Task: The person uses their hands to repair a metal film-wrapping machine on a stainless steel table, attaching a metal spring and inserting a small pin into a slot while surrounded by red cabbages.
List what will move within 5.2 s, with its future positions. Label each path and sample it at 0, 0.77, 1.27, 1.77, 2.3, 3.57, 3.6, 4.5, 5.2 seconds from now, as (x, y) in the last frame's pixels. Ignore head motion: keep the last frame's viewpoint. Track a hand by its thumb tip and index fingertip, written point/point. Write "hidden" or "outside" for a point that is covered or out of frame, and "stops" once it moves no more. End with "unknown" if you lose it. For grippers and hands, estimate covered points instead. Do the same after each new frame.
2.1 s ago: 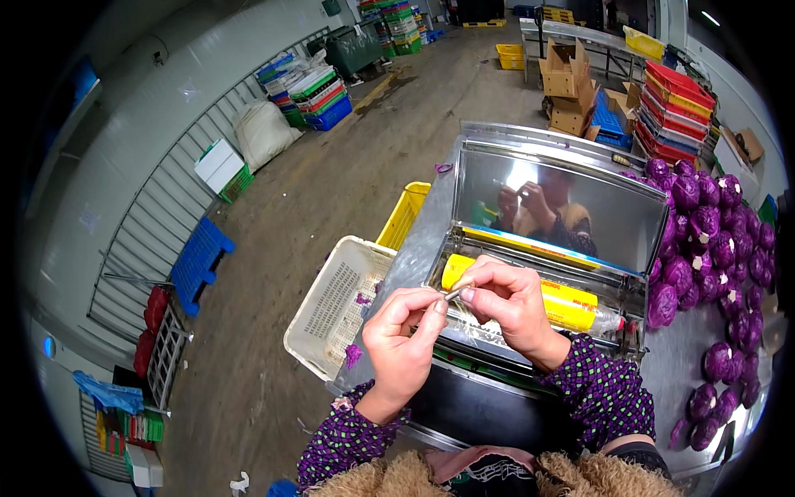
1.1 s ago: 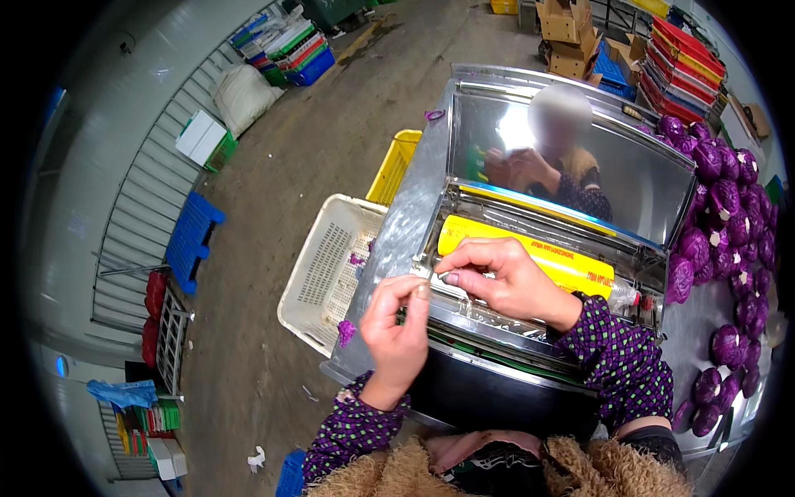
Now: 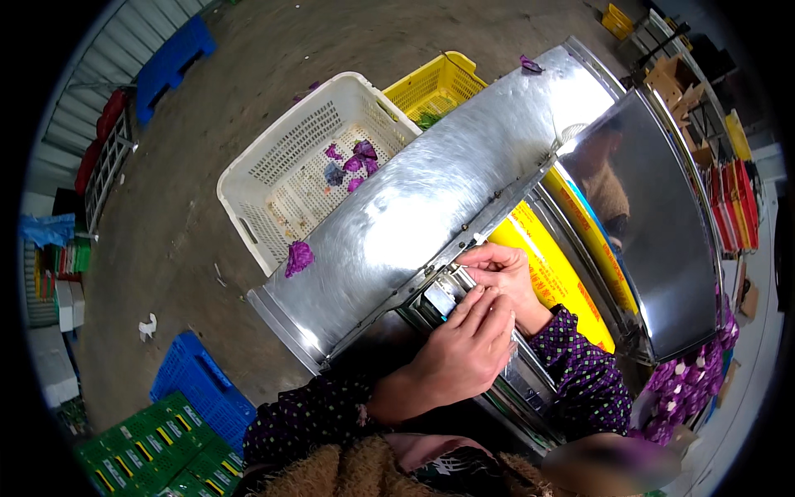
small metal spring: (460, 266) (461, 259) (463, 260) (459, 269) (463, 271) (479, 274) (479, 274) (497, 267) (478, 275)
left hand: (517, 349)/(518, 317) (516, 354)/(513, 333) (517, 361)/(519, 335) (518, 374)/(517, 355) (518, 375)/(516, 359) (532, 385)/(538, 348) (531, 384)/(538, 346) (523, 379)/(516, 362) (528, 389)/(521, 375)
right hand: (464, 275)/(459, 259) (475, 269)/(463, 254) (473, 274)/(461, 260) (473, 282)/(460, 269) (478, 281)/(466, 271) (486, 287)/(473, 275) (486, 287)/(474, 275) (507, 277)/(506, 260) (485, 288)/(482, 273)

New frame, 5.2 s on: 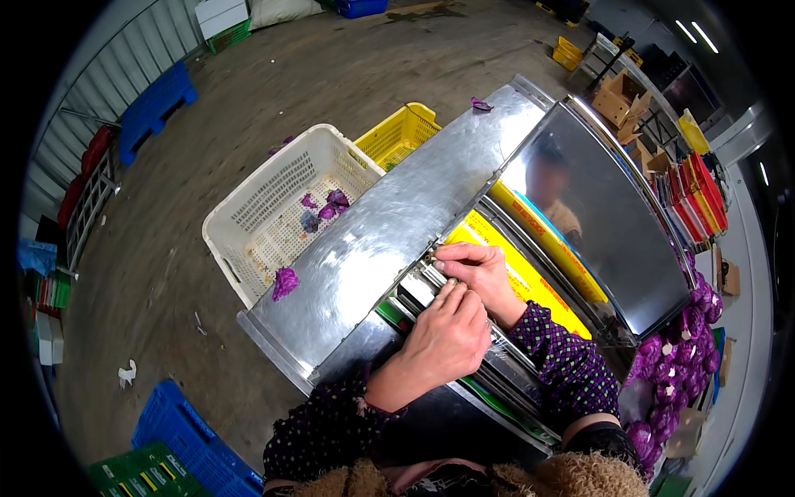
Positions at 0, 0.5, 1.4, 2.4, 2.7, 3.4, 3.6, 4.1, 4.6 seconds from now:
small metal spring: (435, 258) (426, 260) (423, 259) (398, 227) (439, 230) (643, 383) (627, 403) (595, 450) (569, 471)
left hand: (489, 329)/(480, 317) (497, 328)/(490, 309) (494, 328)/(484, 318) (452, 308)/(463, 294) (480, 294)/(478, 290) (511, 277)/(508, 257) (567, 295)/(567, 278) (587, 403)/(595, 395) (588, 389)/(594, 381)
right hand: (441, 268)/(438, 257) (438, 269)/(428, 256) (434, 266)/(420, 259) (417, 238)/(409, 228) (444, 237)/(439, 233) (644, 388)/(645, 381) (629, 408)/(631, 402) (593, 457)/(598, 450) (567, 476)/(570, 469)

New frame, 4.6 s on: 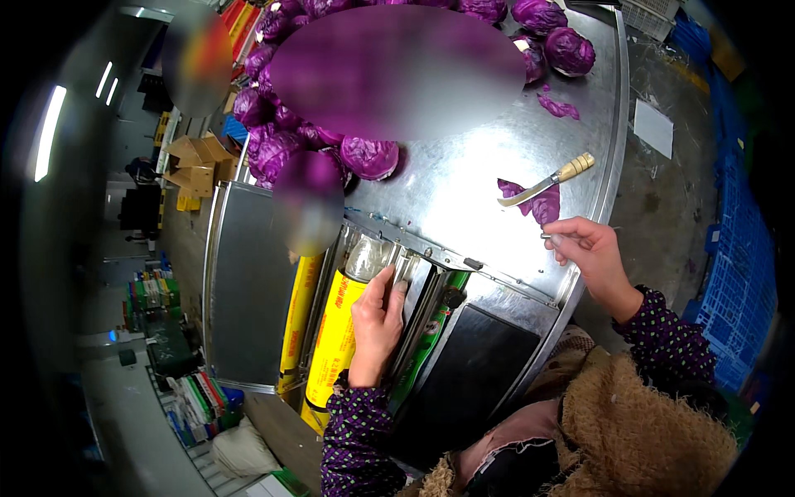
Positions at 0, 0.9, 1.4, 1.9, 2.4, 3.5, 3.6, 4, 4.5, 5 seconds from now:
small metal spring: (548, 236) (611, 265) (609, 273) (486, 226) (330, 378) (355, 379) (356, 379) (342, 371) (334, 387) (333, 393)
left hand: (400, 285)/(391, 272) (397, 268)/(385, 256) (406, 262)/(393, 248) (402, 337)/(384, 325) (401, 410)/(379, 410) (379, 378)/(365, 380) (379, 377)/(364, 380) (369, 383)/(353, 387) (348, 397)/(335, 397) (343, 395)/(345, 397)
right hand: (555, 239)/(546, 230) (617, 268)/(610, 260) (617, 276)/(610, 267) (494, 231)/(481, 223) (328, 378)/(335, 375) (350, 377)/(357, 379) (353, 378)/(358, 380) (340, 371)/(345, 370) (342, 391)/(337, 391) (338, 393)/(334, 397)

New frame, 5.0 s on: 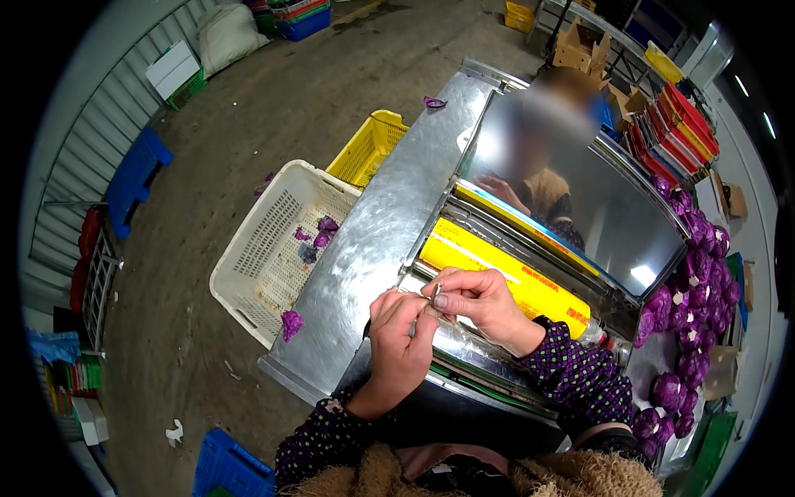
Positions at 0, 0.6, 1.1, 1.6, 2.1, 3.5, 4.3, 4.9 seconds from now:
small metal spring: (435, 293) (428, 282) (418, 287) (426, 290) (430, 290) (422, 306) (409, 317) (409, 316)
left hand: (433, 312)/(432, 316) (467, 342)/(455, 318) (489, 341)/(469, 314) (499, 345)/(474, 314) (504, 344)/(478, 314) (448, 355)/(442, 339) (389, 359)/(378, 330) (390, 369)/(376, 338)
right hand: (438, 304)/(426, 292) (440, 287)/(433, 277) (431, 293)/(419, 287) (435, 292)/(423, 286) (438, 293)/(425, 288) (433, 313)/(427, 304) (425, 325)/(422, 318) (422, 323)/(417, 314)

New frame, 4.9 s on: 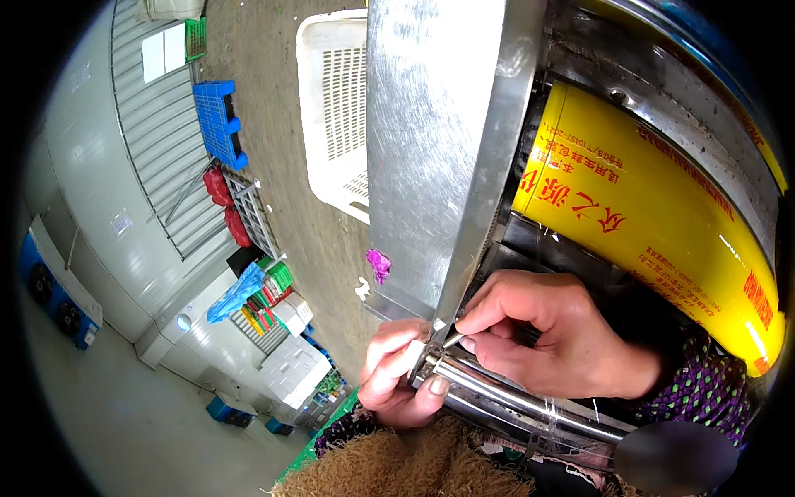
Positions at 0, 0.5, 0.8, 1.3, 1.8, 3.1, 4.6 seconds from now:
small metal spring: (452, 339) (452, 343) (457, 345) (453, 334) (476, 302) (513, 263) (436, 295)
left hand: (444, 380)/(421, 343) (450, 377)/(425, 339) (454, 373)/(429, 337) (459, 356)/(438, 321) (480, 352)/(439, 313) (501, 354)/(424, 328) (435, 311)/(421, 302)
right hand: (476, 346)/(468, 331) (480, 345)/(476, 335) (485, 341)/(469, 332) (488, 337)/(468, 334) (502, 305)/(489, 296) (531, 264)/(521, 255) (446, 301)/(440, 286)

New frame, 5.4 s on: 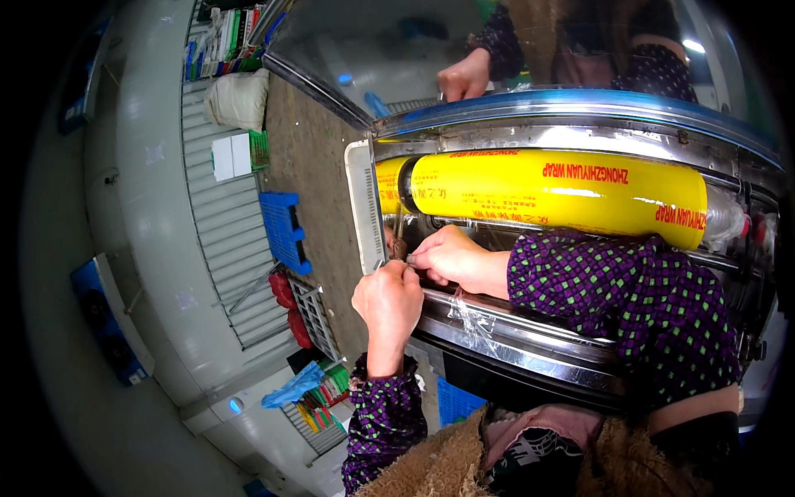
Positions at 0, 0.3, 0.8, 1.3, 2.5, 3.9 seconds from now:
hinged steel machine lid: (522, 50) (522, 50) (522, 50) (522, 50) (517, 5) (567, 174)
metal film-wrapping machine: (559, 292) (559, 292) (559, 292) (559, 292) (559, 292) (590, 243)
left hand: (405, 270)/(403, 271) (407, 273)/(402, 268) (411, 278)/(402, 282) (414, 279)/(405, 286) (386, 281)/(401, 269) (411, 254)/(435, 243)
right hand: (413, 262)/(414, 271) (416, 255)/(421, 268) (421, 262)/(426, 272) (424, 266)/(431, 275) unknown

